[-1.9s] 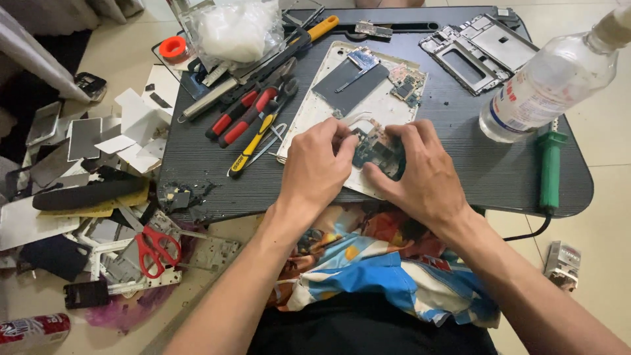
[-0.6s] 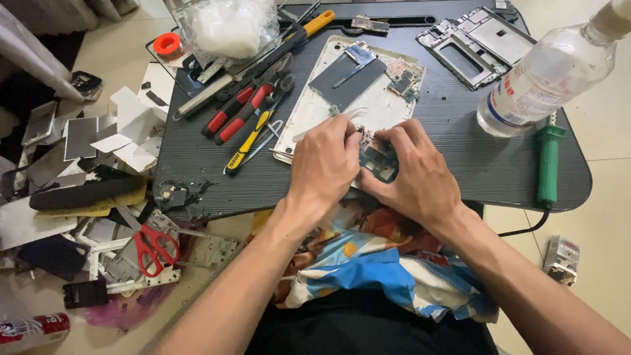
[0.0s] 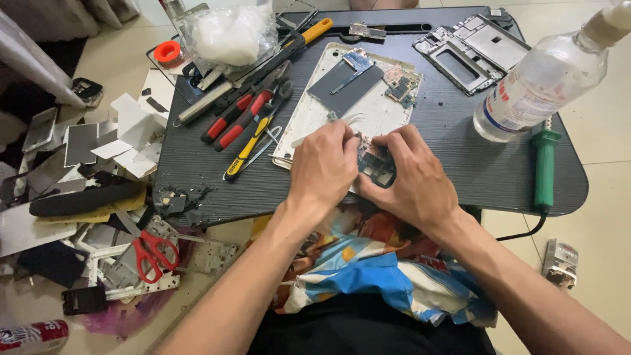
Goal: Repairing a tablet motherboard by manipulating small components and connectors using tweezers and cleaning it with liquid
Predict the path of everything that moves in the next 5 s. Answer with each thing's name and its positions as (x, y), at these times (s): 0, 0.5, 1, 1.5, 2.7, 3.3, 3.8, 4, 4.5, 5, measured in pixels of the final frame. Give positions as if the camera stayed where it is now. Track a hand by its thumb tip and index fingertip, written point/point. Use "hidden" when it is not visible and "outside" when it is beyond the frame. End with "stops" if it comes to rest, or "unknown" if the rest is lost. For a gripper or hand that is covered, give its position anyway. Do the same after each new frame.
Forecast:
green motherboard: (375, 162) (376, 163) (377, 157) (384, 142) (375, 155) (382, 154) (384, 158) (379, 156) (379, 158) (372, 160)
dark metal tweezers: hidden hidden hidden (276, 159) hidden hidden hidden hidden hidden (355, 168)
left hand: (353, 139)/(351, 146) (356, 141)/(352, 146) (354, 137)/(351, 142) (338, 139)/(332, 135) (324, 117)/(317, 123) (357, 125)/(350, 142) (357, 134)/(345, 143) (349, 133)/(340, 143) (356, 137)/(344, 147) (363, 167)/(355, 185)
right hand: (354, 177)/(377, 140) (356, 177)/(376, 141) (363, 174)/(381, 133) (382, 150)/(397, 116) (378, 172)/(402, 136) (380, 169)/(400, 134) (379, 170)/(394, 138) (381, 170)/(395, 137) (380, 172)/(394, 139) (371, 181)/(380, 162)

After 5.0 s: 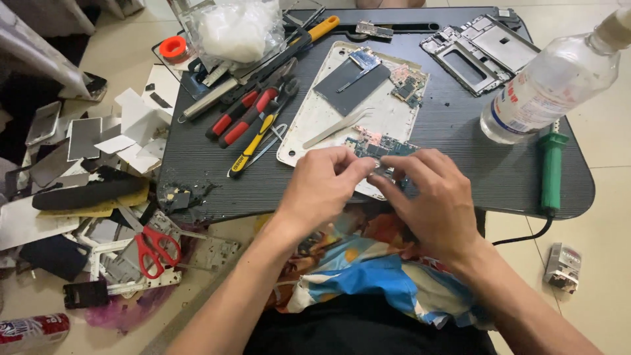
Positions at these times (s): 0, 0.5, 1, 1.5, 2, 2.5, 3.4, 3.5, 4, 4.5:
clear plastic bottle: (548, 86) (548, 86) (548, 86) (548, 86) (549, 82) (462, 116) (471, 109) (470, 108) (468, 93) (546, 75)
dark metal tweezers: (360, 166) (361, 167) (354, 164) (353, 169) (334, 157) (334, 152) stops
left hand: (369, 165)/(360, 183) (378, 165)/(371, 178) (365, 168)/(371, 159) (364, 175)/(368, 170) (347, 160)/(348, 153) (349, 151)/(349, 144) (350, 154)/(349, 145) (350, 153)/(349, 144) (348, 149)/(347, 143) (345, 152)/(343, 146)
right hand: (376, 179)/(385, 160) (385, 173)/(387, 161) (388, 169)/(387, 159) (387, 172)/(383, 162) (525, 85)/(610, 67) (440, 136)/(448, 83) (460, 139)/(435, 87) (464, 136)/(433, 86) (439, 115)/(502, 54) (525, 81)/outside

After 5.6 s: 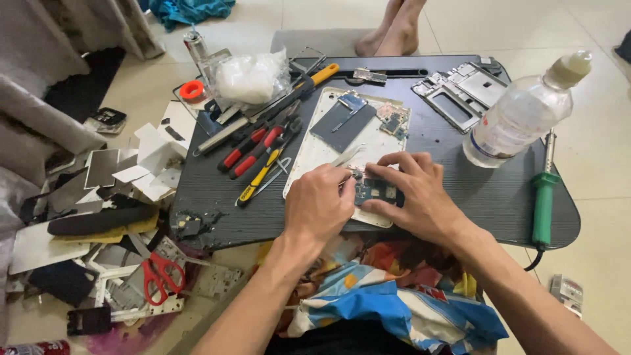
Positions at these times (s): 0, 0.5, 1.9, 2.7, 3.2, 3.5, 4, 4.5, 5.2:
green motherboard: (378, 190) (365, 191) (365, 191) (367, 188) (366, 187) stops
dark metal tweezers: (343, 181) (334, 181) (330, 176) (328, 176) (332, 180) stops
left hand: (352, 180)/(348, 182) (348, 181)/(354, 176) (351, 177)/(352, 167) (345, 172)/(347, 168) (344, 174)/(345, 174) (345, 174)/(347, 173) (352, 175)/(351, 173) stops
right hand: (363, 206)/(367, 165) (364, 178)/(365, 170) (369, 170)/(374, 167) (362, 175)/(367, 151) (352, 189)/(364, 165) (353, 189)/(364, 165) (352, 190)/(365, 164) (350, 192)/(372, 158) (353, 198)/(372, 169)

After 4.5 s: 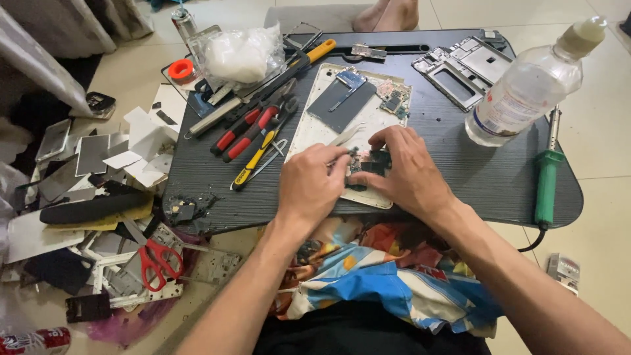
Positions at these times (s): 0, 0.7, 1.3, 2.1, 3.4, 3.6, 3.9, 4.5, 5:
dark metal tweezers: (333, 164) (333, 166) (335, 169) (333, 173) (334, 176) (334, 176) (331, 170) (297, 133) (279, 148)
left hand: (345, 160)/(349, 156) (349, 162)/(351, 158) (350, 168)/(355, 163) (348, 165)/(346, 162) (348, 165)/(346, 164) (350, 170)/(348, 166) (341, 159)/(341, 158) (298, 136)/(294, 127) (348, 176)/(341, 165)
right hand: (349, 176)/(371, 141) (351, 183)/(371, 152) (353, 179)/(372, 139) (353, 179)/(371, 140) (353, 179)/(370, 141) (355, 178)/(371, 141) (355, 179)/(370, 142) (359, 175)/(372, 143) (377, 170)/(378, 148)

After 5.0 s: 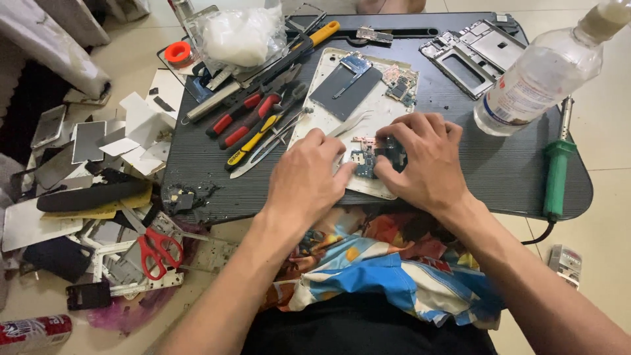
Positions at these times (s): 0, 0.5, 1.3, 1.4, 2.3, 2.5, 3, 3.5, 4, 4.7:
left hand: (348, 167)/(341, 155) (331, 153)/(329, 152) (352, 147)/(348, 151) (352, 150)/(346, 155) (353, 147)/(346, 152) (355, 149)/(346, 155) (355, 146)/(346, 154) (354, 148)/(345, 153) (352, 146)/(345, 150) (348, 144)/(341, 152)
right hand: (379, 160)/(380, 137) (376, 163)/(379, 136) (369, 168)/(370, 141) stops

